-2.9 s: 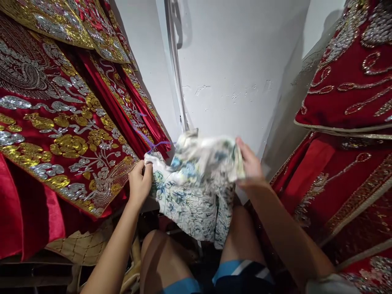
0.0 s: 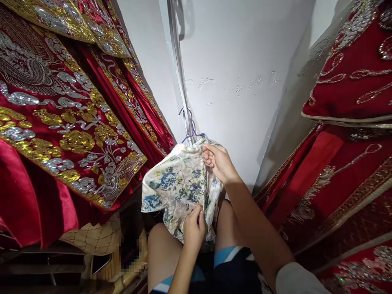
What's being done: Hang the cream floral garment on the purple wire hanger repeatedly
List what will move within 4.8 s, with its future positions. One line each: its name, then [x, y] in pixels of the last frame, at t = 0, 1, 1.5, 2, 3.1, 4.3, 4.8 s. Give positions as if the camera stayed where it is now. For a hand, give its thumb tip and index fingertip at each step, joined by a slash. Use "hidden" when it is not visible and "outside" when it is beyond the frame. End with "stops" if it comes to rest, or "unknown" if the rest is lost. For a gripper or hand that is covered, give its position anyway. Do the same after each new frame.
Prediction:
cream floral garment: [184, 189] [191, 183] [203, 187] [215, 203] [190, 205] [202, 196] [208, 190]
left hand: [202, 212]/[205, 218] [134, 162]/[142, 163] [176, 199]/[176, 196] [208, 198]/[214, 202] [155, 207]/[156, 211] [166, 153]/[169, 153] [171, 142]/[172, 147]
right hand: [203, 143]/[204, 151] [195, 183]/[195, 190] [208, 196]/[211, 206] [213, 191]/[200, 203] [200, 162]/[204, 169] [236, 158]/[236, 142] [228, 144]/[220, 156]

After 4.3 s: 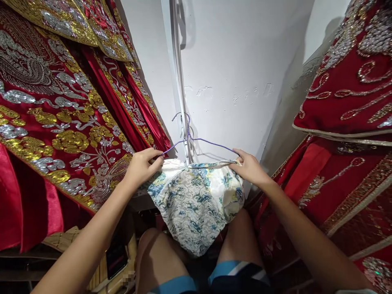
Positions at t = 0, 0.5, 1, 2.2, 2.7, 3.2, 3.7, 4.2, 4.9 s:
cream floral garment: [195, 203] [201, 196] [195, 195] hidden hidden [177, 199] [181, 196] stops
purple wire hanger: [191, 147] [187, 146] [190, 145] hidden hidden [180, 149] stops
left hand: [161, 157]/[164, 157] [167, 147]/[168, 151] [162, 151]/[164, 152] unknown
right hand: [230, 165]/[232, 149] [223, 151]/[215, 162] [237, 151]/[227, 158] [227, 235]/[212, 235] [218, 221]/[209, 228] [197, 206]/[209, 220] [197, 211]/[198, 229] [191, 184]/[188, 194] [182, 158]/[180, 169]

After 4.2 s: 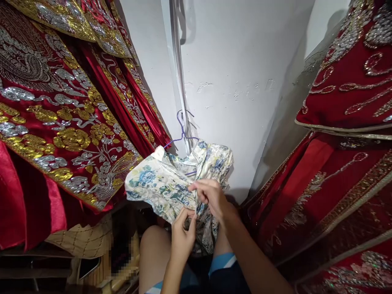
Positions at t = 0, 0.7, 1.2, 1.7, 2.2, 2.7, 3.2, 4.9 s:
cream floral garment: [183, 188] [184, 189] [180, 189] [199, 202] [204, 239] [191, 206] [185, 200] [199, 179]
purple wire hanger: [183, 145] [183, 145] [183, 145] [183, 145] [183, 145] [183, 145] [183, 145] [175, 133]
left hand: [196, 214]/[197, 219] [179, 162]/[181, 156] [119, 173]/[124, 176] [164, 198]/[165, 199] [192, 207]/[195, 210] [165, 216]/[166, 211] [149, 179]/[151, 179] [159, 150]/[157, 154]
right hand: [193, 180]/[190, 191] [184, 154]/[182, 166] [191, 188]/[191, 199] [214, 207]/[221, 221] [197, 233]/[199, 225] [202, 160]/[200, 160] [203, 167]/[211, 171] [242, 131]/[228, 135]

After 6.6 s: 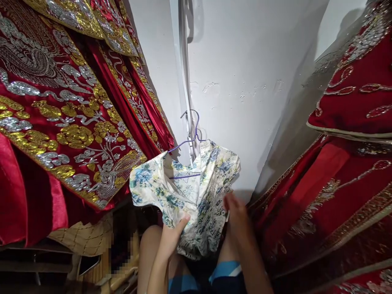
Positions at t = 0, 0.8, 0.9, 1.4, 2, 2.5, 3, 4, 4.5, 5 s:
cream floral garment: [191, 196] [189, 186] [191, 185] [190, 187] [191, 190] [206, 191] [216, 229] [182, 204] [188, 201] [203, 199]
purple wire hanger: [189, 151] [191, 151] [191, 151] [191, 151] [191, 151] [191, 151] [191, 151] [191, 151] [202, 152] [198, 147]
left hand: [188, 214]/[181, 203] [193, 219]/[192, 218] [195, 217]/[195, 223] [197, 210]/[196, 212] [153, 151]/[154, 151] [174, 195]/[173, 201] [217, 210]/[220, 213] [149, 189]/[148, 192] [172, 162]/[170, 158] [171, 153]/[170, 156]
right hand: [226, 194]/[223, 201] [191, 218]/[192, 223] [196, 208]/[195, 212] [202, 154]/[199, 158] [193, 178]/[197, 183] [216, 200]/[218, 208] [216, 206]/[202, 215] [201, 167]/[197, 168] [206, 176]/[204, 182] [238, 170]/[241, 154]

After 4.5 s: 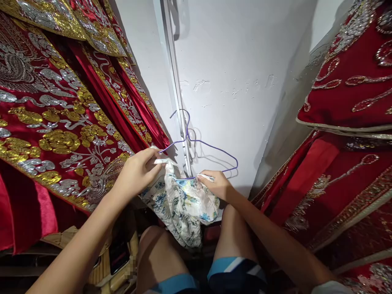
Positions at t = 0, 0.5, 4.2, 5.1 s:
cream floral garment: [181, 203] [196, 200] [173, 202] [178, 186]
purple wire hanger: [191, 154] [189, 148] [179, 139] [177, 149]
left hand: [162, 164]/[161, 160] [162, 155]/[162, 158] [183, 220]/[180, 208] [181, 216]/[176, 209]
right hand: [199, 177]/[198, 183] [231, 170]/[235, 153] [188, 196]/[199, 207] [188, 206]/[193, 219]

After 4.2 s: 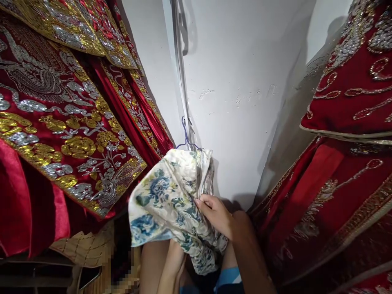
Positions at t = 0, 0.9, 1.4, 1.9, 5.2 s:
cream floral garment: [181, 206] [186, 190] [184, 191] [182, 191] [201, 244]
purple wire hanger: [187, 144] [185, 155] stops
left hand: [191, 225]/[186, 213] [189, 220]/[184, 213] [205, 217]/[206, 221] [202, 219]/[203, 224] [196, 207]/[200, 209]
right hand: [196, 200]/[206, 212] [197, 210]/[201, 223] [207, 204]/[210, 219] [201, 213]/[204, 216] unknown

